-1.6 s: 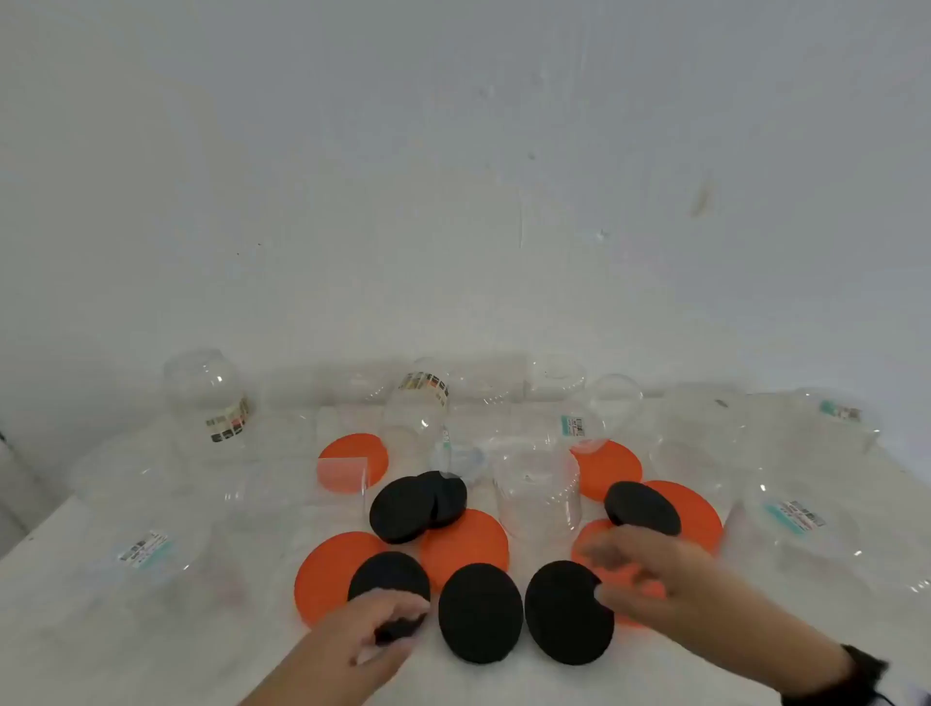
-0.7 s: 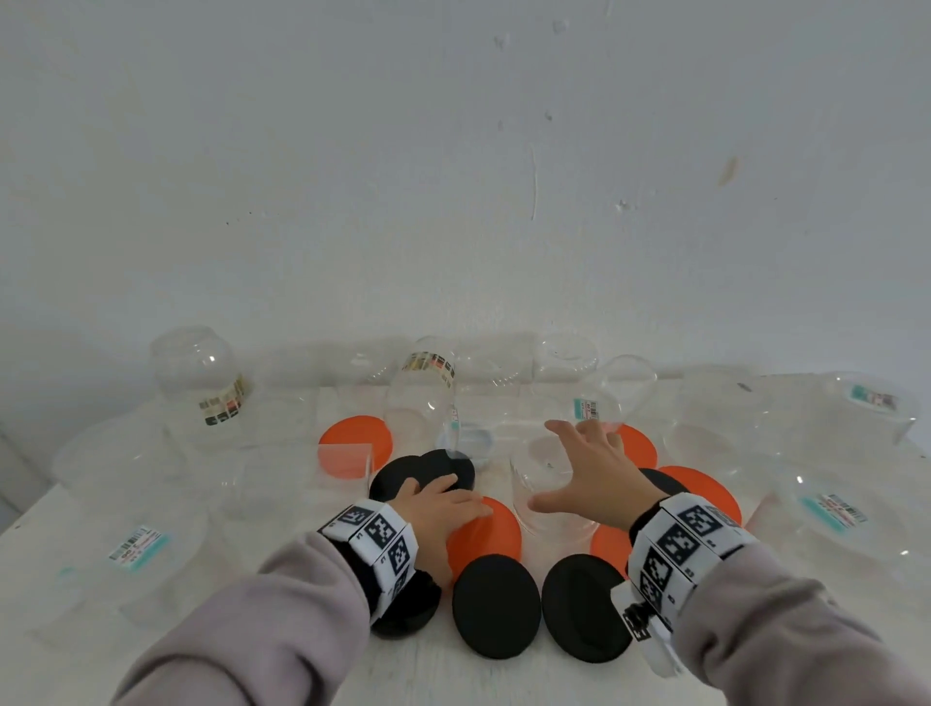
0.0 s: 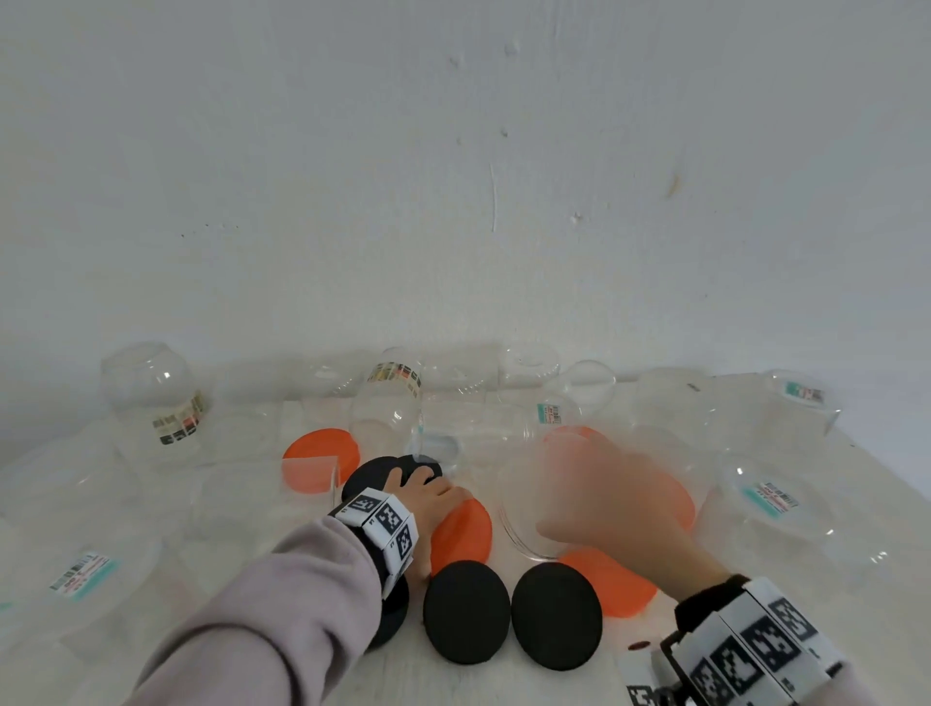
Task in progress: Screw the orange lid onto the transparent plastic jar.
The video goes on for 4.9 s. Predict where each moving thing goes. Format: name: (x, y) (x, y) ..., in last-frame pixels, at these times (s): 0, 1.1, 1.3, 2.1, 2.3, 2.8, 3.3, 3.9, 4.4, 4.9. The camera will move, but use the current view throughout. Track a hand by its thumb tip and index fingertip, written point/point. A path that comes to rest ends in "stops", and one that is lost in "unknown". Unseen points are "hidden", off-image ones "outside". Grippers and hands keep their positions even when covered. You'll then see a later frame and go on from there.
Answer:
orange lid: (458, 534) (474, 513) (474, 512) (408, 524) (397, 508) (410, 506) (446, 535) (478, 550) (477, 556) (454, 565)
wide transparent plastic jar: (550, 502) (581, 510) (579, 502) (522, 532) (495, 544) (467, 570) (470, 592) (470, 607) (469, 610) (469, 615)
left hand: (422, 566)/(469, 491) (494, 545)/(472, 477) (493, 551)/(473, 481) (438, 540)/(422, 475) (426, 506)/(411, 459) (437, 514)/(421, 451) (473, 575)/(447, 477) (502, 601)/(484, 483) (503, 616)/(462, 465) (478, 639)/(435, 499)
right hand: (538, 529)/(582, 430) (561, 548)/(609, 436) (563, 551)/(607, 445) (518, 564)/(551, 493) (491, 565)/(525, 524) (466, 619)/(489, 528) (473, 638)/(489, 510) (469, 636)/(488, 514) (475, 642)/(497, 498) (456, 631)/(426, 501)

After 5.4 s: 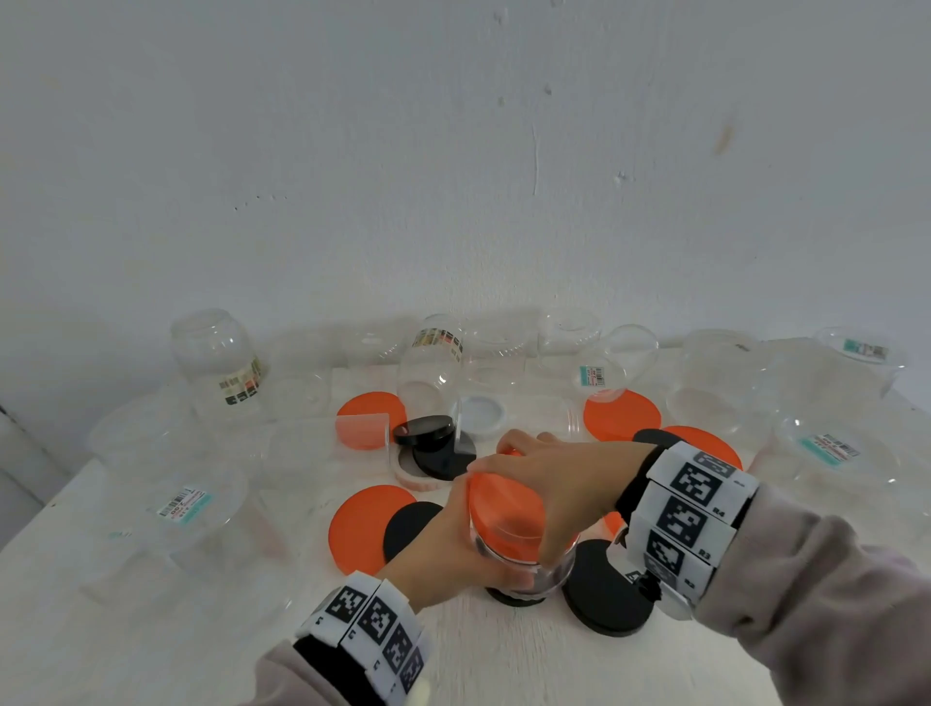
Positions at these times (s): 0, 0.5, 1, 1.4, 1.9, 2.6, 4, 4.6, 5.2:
orange lid: (512, 514) (514, 515) (519, 526) (519, 526) (517, 513) (511, 507) (512, 499) (500, 485) (504, 449)
wide transparent plastic jar: (522, 563) (524, 563) (525, 570) (525, 570) (523, 562) (519, 556) (517, 552) (506, 536) (505, 498)
tall transparent plastic jar: (528, 412) (528, 412) (528, 412) (528, 412) (528, 412) (528, 412) (528, 412) (528, 412) (539, 387)
left hand: (534, 581)/(495, 464) (531, 582)/(502, 461) (533, 590)/(509, 472) (536, 593)/(505, 469) (536, 582)/(493, 468) (539, 572)/(493, 467) (534, 568)/(493, 467) (524, 553)/(474, 453) (532, 510)/(472, 427)
right hand: (542, 564)/(465, 464) (555, 562)/(457, 480) (569, 560)/(458, 500) (547, 578)/(461, 489) (523, 575)/(471, 460) (503, 565)/(477, 457) (486, 518)/(476, 443) (535, 449)/(539, 380) (554, 427)/(569, 361)

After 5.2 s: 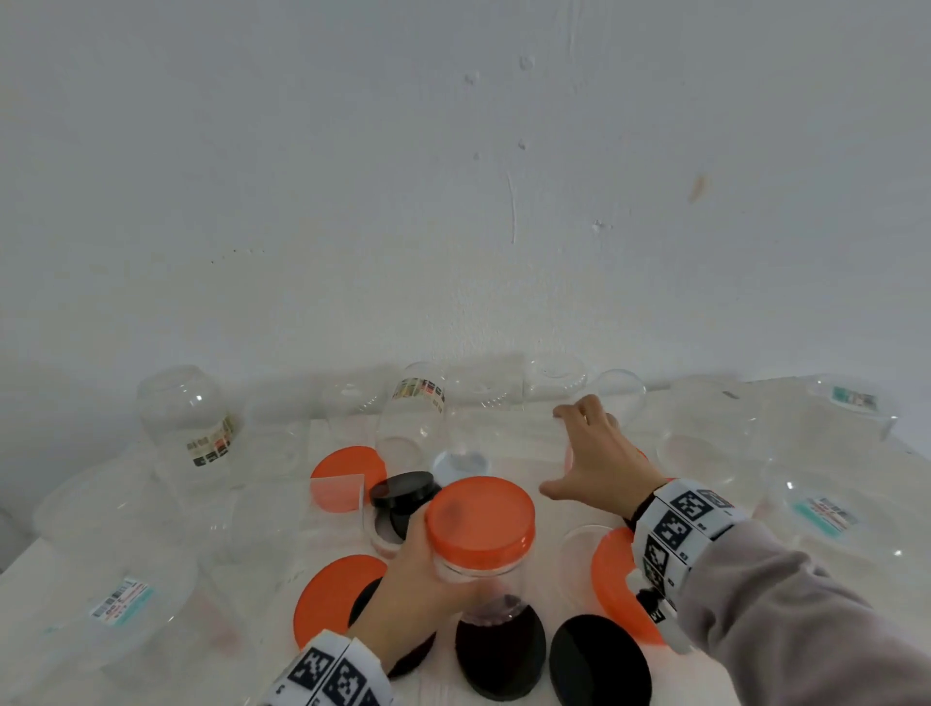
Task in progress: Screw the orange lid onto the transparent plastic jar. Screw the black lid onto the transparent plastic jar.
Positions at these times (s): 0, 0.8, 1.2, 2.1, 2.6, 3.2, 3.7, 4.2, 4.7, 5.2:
orange lid: (480, 521) (529, 445) (528, 442) (528, 442) (528, 442) (528, 442) (528, 442) (528, 442) (528, 442) hidden
wide transparent plastic jar: (484, 574) (529, 490) (527, 485) (527, 485) hidden hidden hidden hidden hidden hidden
tall transparent plastic jar: (521, 444) (576, 410) (572, 432) (518, 461) (512, 486) (493, 524) (495, 534) (500, 542) (491, 542) (492, 542)
black lid: (500, 651) (500, 651) (500, 651) (497, 654) (464, 610) (431, 468) (489, 458) (502, 473) (494, 476) (493, 482)
left hand: (513, 588)/(450, 490) (545, 491)/(472, 431) (525, 506)/(474, 453) outside/(508, 588) (488, 669)/(470, 565) (464, 494)/(443, 464) (514, 489)/(478, 427) (531, 506)/(491, 427) (514, 556)/(479, 463) (519, 545)/(479, 465)
right hand: (537, 488)/(552, 414) (588, 441)/(627, 368) (571, 446)/(626, 372) (521, 483)/(566, 389) (498, 505)/(553, 396) (470, 540)/(517, 430) (476, 544)/(503, 464) (477, 544)/(498, 465) (490, 493)/(494, 409) (491, 527)/(442, 455)

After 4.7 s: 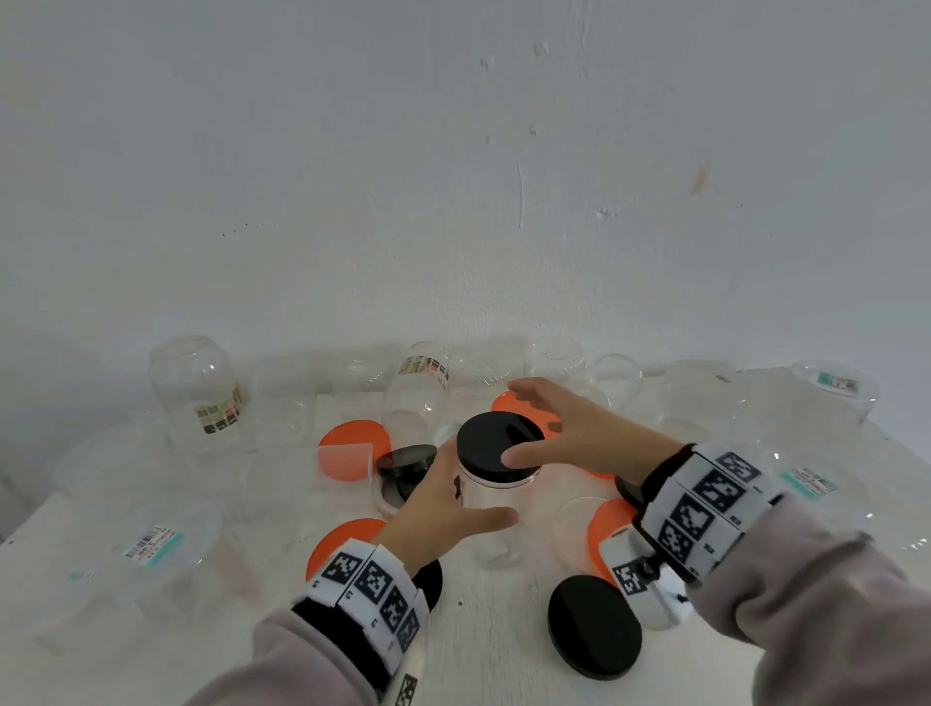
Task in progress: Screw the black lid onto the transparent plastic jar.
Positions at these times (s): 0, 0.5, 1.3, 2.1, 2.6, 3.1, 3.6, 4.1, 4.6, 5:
right hand: (499, 457)/(502, 381) (498, 489)/(451, 423) (472, 490)/(463, 430) (470, 484)/(471, 431) (507, 490)/(451, 436) (518, 490)/(446, 443) (469, 486)/(468, 430) (496, 491)/(452, 427) (478, 490)/(451, 425) (467, 487)/(472, 433)

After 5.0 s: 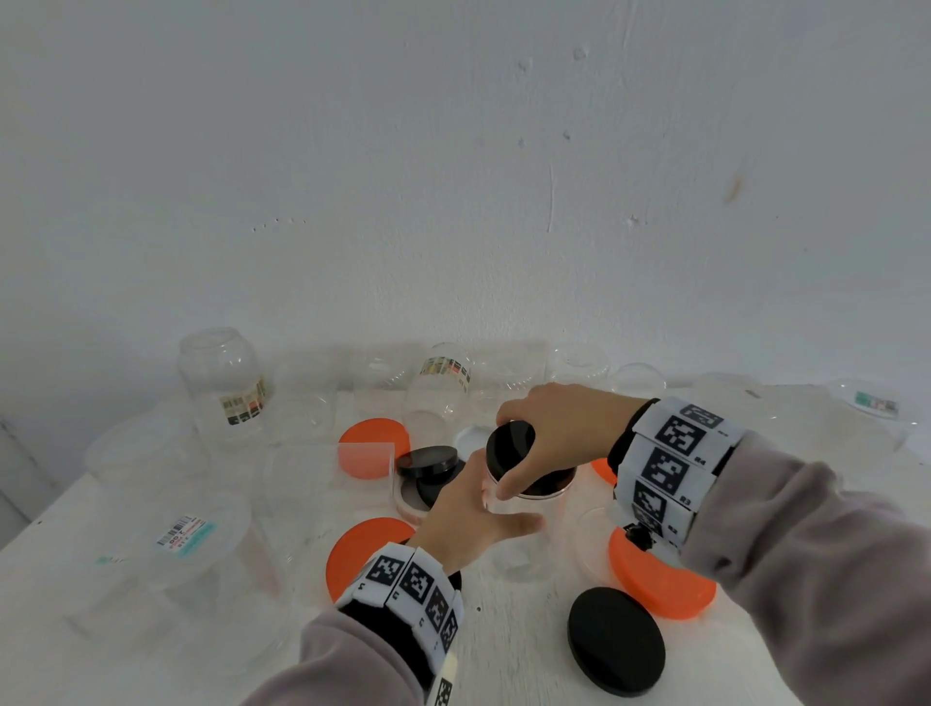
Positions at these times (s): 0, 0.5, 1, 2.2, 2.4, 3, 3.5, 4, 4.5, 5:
right hand: (493, 492)/(497, 437) (505, 499)/(489, 437) (522, 501)/(480, 431) (517, 509)/(494, 437) (525, 506)/(482, 431) (515, 501)/(482, 430) (522, 502)/(482, 430) (530, 506)/(483, 431) (512, 505)/(485, 430) (508, 505)/(488, 436)

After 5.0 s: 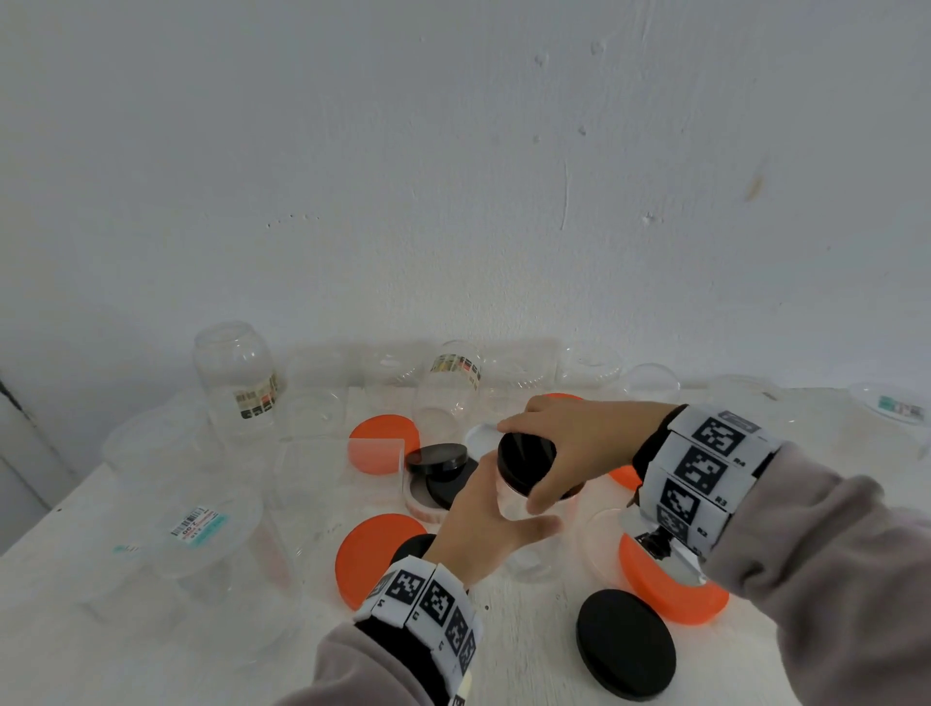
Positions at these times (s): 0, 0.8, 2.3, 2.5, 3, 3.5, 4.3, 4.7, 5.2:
tall transparent plastic jar: (535, 520) (534, 519) (534, 521) (535, 519) (534, 519) (535, 520) (536, 522) (611, 475) outside
black lid: (540, 464) (540, 463) (539, 463) (541, 463) (540, 463) (538, 464) (538, 465) (659, 413) outside
left hand: (563, 518)/(522, 450) (561, 518)/(522, 449) (560, 520)/(523, 445) (561, 519)/(524, 447) (560, 518)/(521, 443) (563, 523)/(525, 444) (566, 528)/(539, 447) (572, 569)/(533, 484) (658, 705)/(646, 587)
right hand: (518, 504)/(499, 434) (520, 499)/(507, 441) (521, 501)/(529, 458) (506, 492)/(539, 449) (520, 496)/(520, 451) (509, 492)/(523, 442) (512, 493)/(523, 432) (627, 445)/(640, 365) outside

